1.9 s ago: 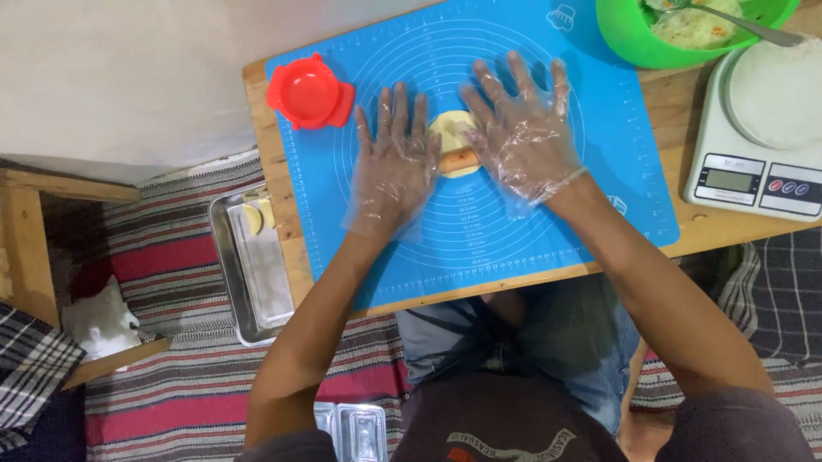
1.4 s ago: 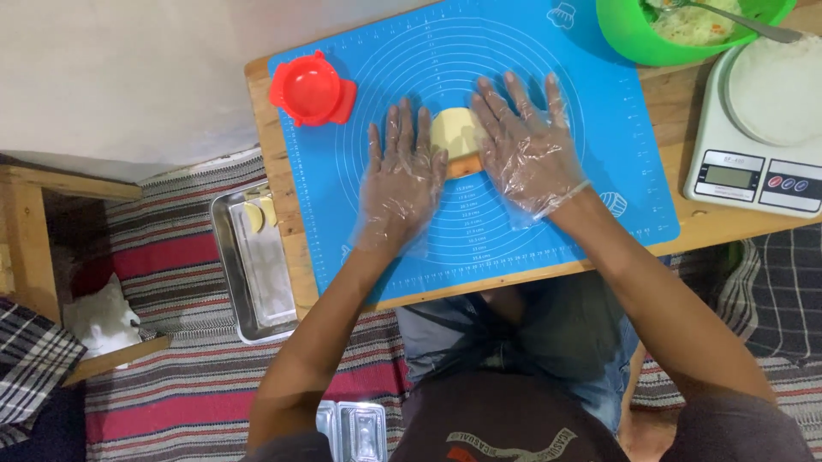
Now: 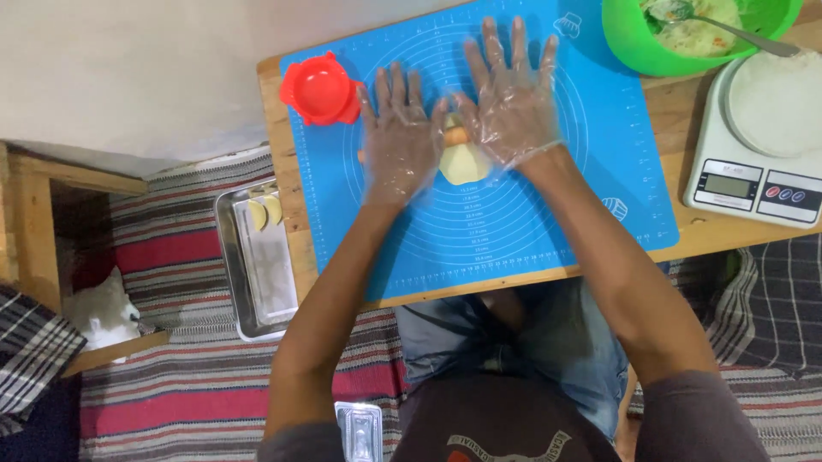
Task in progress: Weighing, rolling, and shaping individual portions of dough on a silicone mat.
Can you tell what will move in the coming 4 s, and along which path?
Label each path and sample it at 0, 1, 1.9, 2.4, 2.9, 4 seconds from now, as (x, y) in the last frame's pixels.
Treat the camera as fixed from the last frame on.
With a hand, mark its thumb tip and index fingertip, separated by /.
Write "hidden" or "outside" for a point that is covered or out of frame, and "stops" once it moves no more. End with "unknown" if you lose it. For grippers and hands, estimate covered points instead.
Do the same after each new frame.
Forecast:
wooden rolling pin: (455, 136) (448, 80) (441, 79) (455, 91) (455, 91) (443, 92)
flattened dough piece: (464, 154) (463, 125) (471, 136) (473, 149) (487, 157) (461, 149)
left hand: (443, 110)/(408, 76) (429, 16)/outside (452, 112)/(446, 100) (460, 119)/(463, 115) (480, 190)/(467, 164) (453, 158)/(461, 129)

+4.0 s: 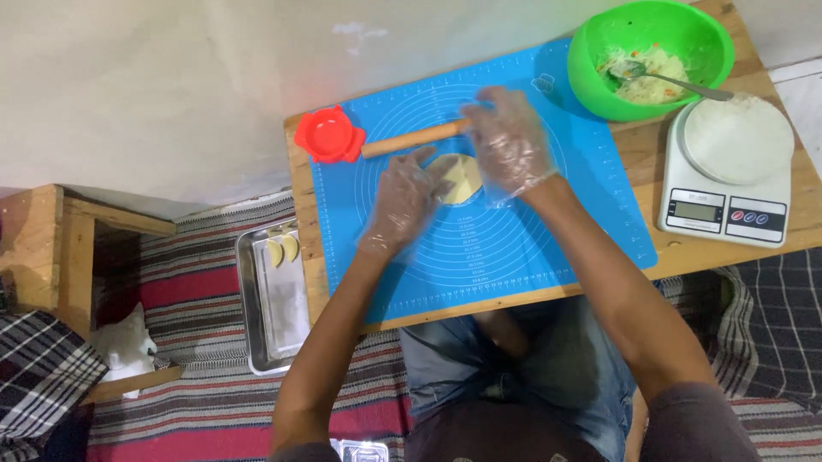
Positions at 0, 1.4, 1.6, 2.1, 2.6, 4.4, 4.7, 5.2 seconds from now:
wooden rolling pin: (437, 133) (454, 186) (456, 186) (460, 191) (462, 201) (438, 129) stops
left hand: (447, 186)/(452, 162) (439, 160)/(418, 127) (441, 162)/(421, 130) (446, 176)/(426, 143) (449, 194)/(428, 160) (423, 70)/(409, 77) (411, 95)/(412, 87) (429, 161)/(426, 155)
right hand: (477, 131)/(473, 126) (465, 161)/(460, 128) (468, 167)/(460, 132) (470, 184)/(467, 145) (478, 202)/(473, 162) (447, 55)/(446, 46) (444, 78)/(456, 84) (460, 113)/(456, 105)

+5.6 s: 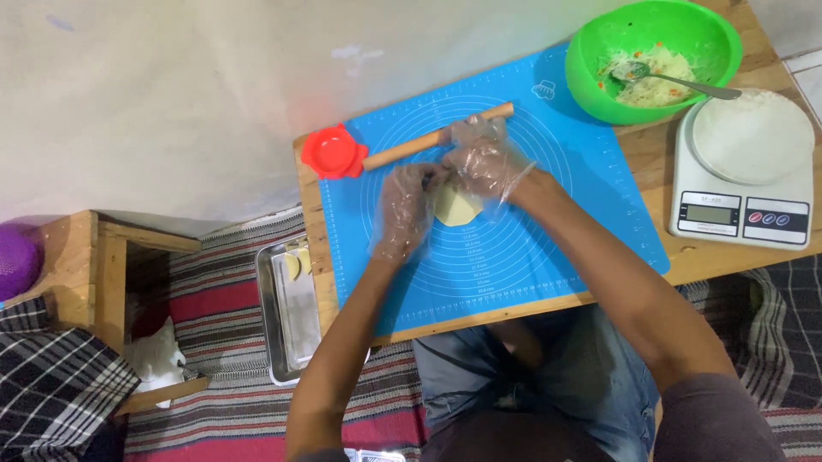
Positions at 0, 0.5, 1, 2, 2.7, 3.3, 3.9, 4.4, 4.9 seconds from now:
wooden rolling pin: (438, 137) (438, 137) (438, 137) (432, 136) (449, 190) (452, 198) (456, 213) (458, 222) (464, 239)
left hand: (444, 177)/(445, 176) (451, 208)/(449, 199) (434, 183)/(438, 178) (437, 223)/(439, 202) (414, 170)/(410, 150) (436, 184)/(415, 151) (447, 215)/(428, 176) (446, 236)/(433, 194) (457, 271)/(446, 227)
right hand: (453, 175)/(448, 161) (482, 177)/(473, 175) (478, 175)/(478, 177) (479, 139)/(458, 117) (489, 188)/(470, 175) (458, 172)/(451, 142) (470, 202)/(461, 165) (478, 225)/(469, 183) (489, 259)/(475, 215)

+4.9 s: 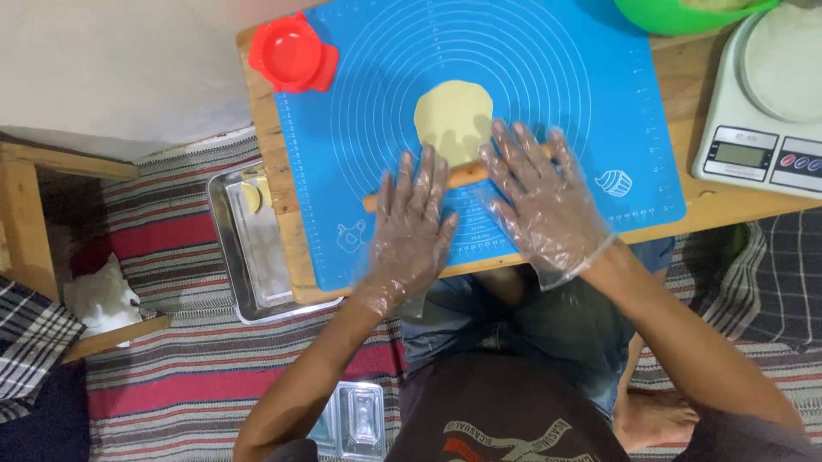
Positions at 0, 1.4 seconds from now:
wooden rolling pin: (462, 176) (435, 77)
left hand: (453, 213)/(441, 160) (422, 11)/outside
right hand: (493, 201)/(480, 147) outside

